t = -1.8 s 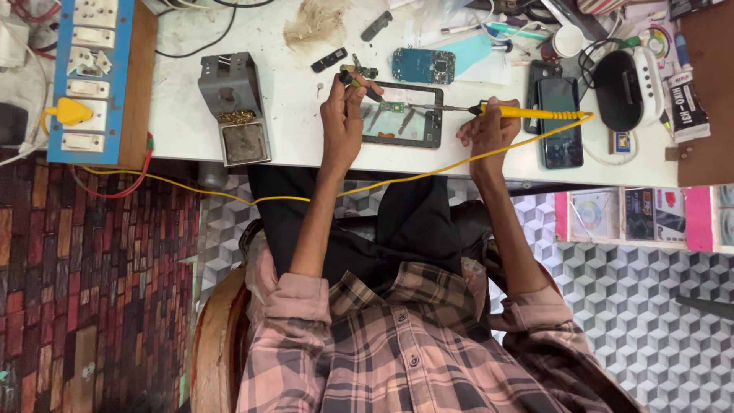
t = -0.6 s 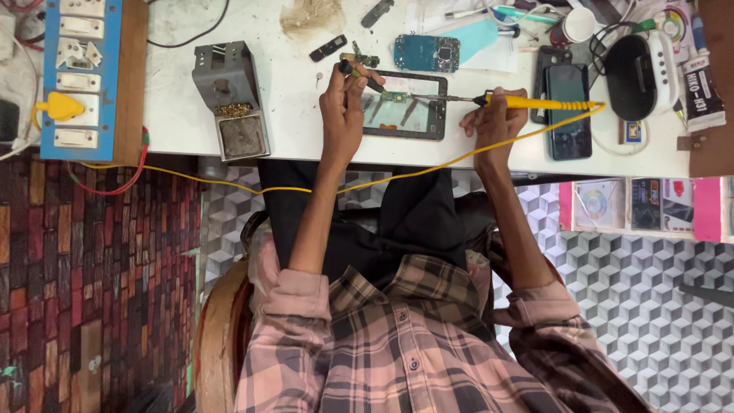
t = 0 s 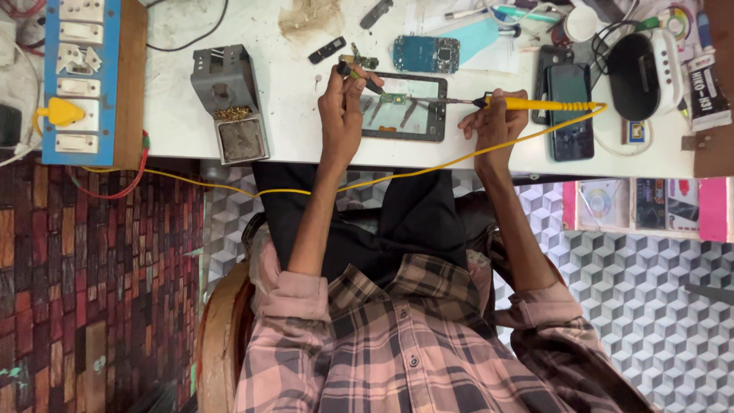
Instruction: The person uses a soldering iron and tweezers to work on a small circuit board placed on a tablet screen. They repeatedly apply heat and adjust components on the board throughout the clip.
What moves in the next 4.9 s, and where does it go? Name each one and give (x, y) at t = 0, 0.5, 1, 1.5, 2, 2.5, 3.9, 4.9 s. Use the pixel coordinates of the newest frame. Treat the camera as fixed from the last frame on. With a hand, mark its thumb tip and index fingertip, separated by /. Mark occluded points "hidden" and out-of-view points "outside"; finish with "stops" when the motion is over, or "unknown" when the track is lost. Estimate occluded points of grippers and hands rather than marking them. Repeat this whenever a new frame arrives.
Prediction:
yellow soldering iron: (510, 103) (510, 101) (512, 99) (491, 89) (497, 98) (501, 108) (501, 113) (497, 87)
right hand: (501, 90)/(497, 101) (497, 89)/(495, 101) (494, 88)/(495, 100) (460, 76)/(477, 94) (469, 79)/(481, 100) (504, 94)/(497, 110) (499, 99)/(495, 115) (472, 74)/(490, 100)

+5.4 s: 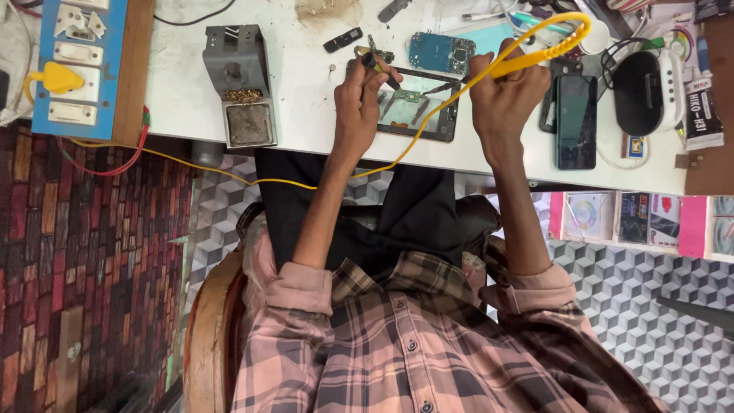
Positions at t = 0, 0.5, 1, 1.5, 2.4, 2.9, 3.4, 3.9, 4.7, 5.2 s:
yellow soldering iron: (505, 68) (526, 86) (514, 105) (509, 104) (496, 90) (493, 88) (492, 90) (493, 96) (510, 94) (514, 96)
black and green tweezer tool: (382, 71) (380, 71) (378, 69) (381, 72) (379, 78) (385, 95) (384, 103) (364, 86) (376, 81) (358, 76)
left hand: (380, 73)/(387, 68) (378, 71)/(384, 64) (376, 68)/(381, 63) (379, 71)/(384, 65) (375, 78)/(383, 75) (379, 93)/(392, 98) (381, 98)/(393, 107) (361, 83)/(367, 88) (373, 78)/(383, 76) (359, 74)/(363, 74)
right hand: (483, 54)/(491, 78) (511, 67)/(512, 89) (525, 93)/(506, 106) (515, 89)/(501, 103) (499, 74)/(487, 87) (494, 72)/(485, 88) (492, 73)/(483, 89) (492, 80)/(484, 93) (524, 82)/(508, 94) (523, 83)/(507, 90)

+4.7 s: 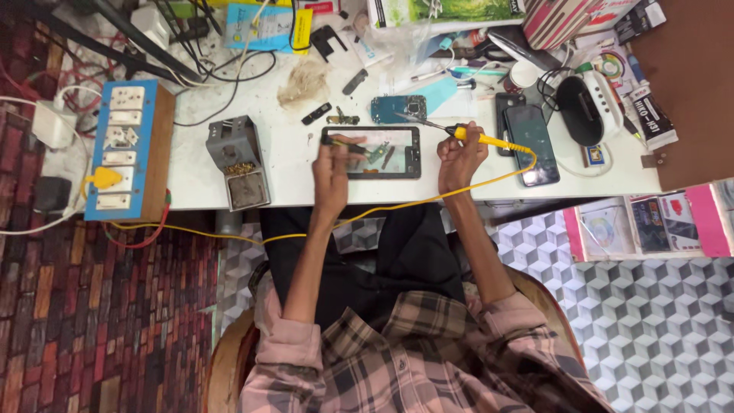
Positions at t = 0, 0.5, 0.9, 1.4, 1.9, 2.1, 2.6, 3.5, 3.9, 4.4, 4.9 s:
black and green tweezer tool: (344, 143) (330, 142) (345, 139) (328, 149) (349, 132) (346, 133) (333, 142) (331, 149) (345, 139) (344, 139) (334, 137)
small green circuit board: (377, 153) (374, 152) (367, 148) (360, 143) (371, 147) (371, 145) (364, 145) (368, 153) stops
left hand: (341, 142)/(350, 139) (328, 141)/(335, 140) (343, 139)/(350, 137) (327, 148)/(331, 145) (347, 130)/(356, 125) (352, 125)/(359, 122) (333, 141)/(341, 138) (330, 149)/(336, 144) (344, 139)/(353, 134) (343, 138)/(349, 135) (332, 136)/(339, 134)

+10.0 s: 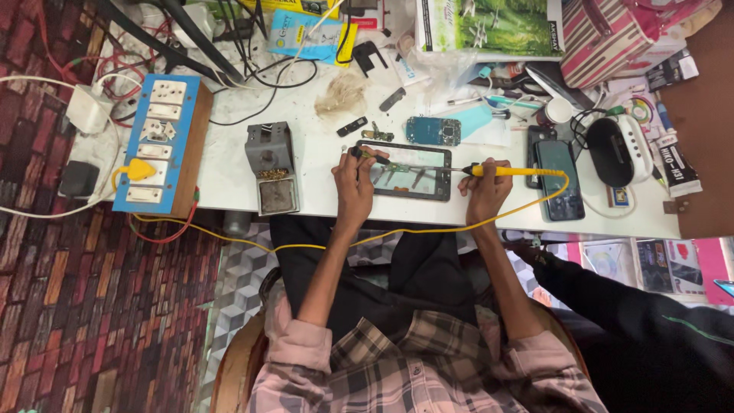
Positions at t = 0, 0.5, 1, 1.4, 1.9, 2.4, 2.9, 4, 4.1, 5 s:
yellow soldering iron: (487, 171) (488, 172) (489, 174) (487, 172) (484, 164) (474, 160) (497, 177) (488, 175) stops
right hand: (491, 158)/(484, 170) (492, 160)/(486, 172) (493, 162)/(488, 174) (491, 159)/(486, 171) (470, 150)/(476, 166) (457, 149)/(463, 164) (499, 164)/(492, 176) (492, 163)/(485, 175) stops

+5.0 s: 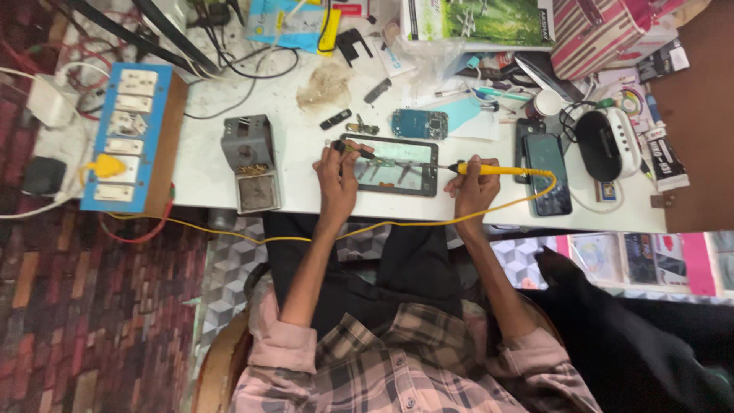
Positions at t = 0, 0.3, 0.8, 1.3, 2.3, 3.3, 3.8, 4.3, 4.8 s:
yellow soldering iron: (473, 169) (472, 165) (442, 145) (443, 149) (487, 164) (475, 169) (475, 167) (480, 165) (480, 164)
right hand: (476, 158)/(471, 169) (463, 151)/(464, 164) (423, 133)/(437, 148) (427, 138)/(437, 154) (489, 153)/(489, 149) (476, 159)/(466, 169) stops

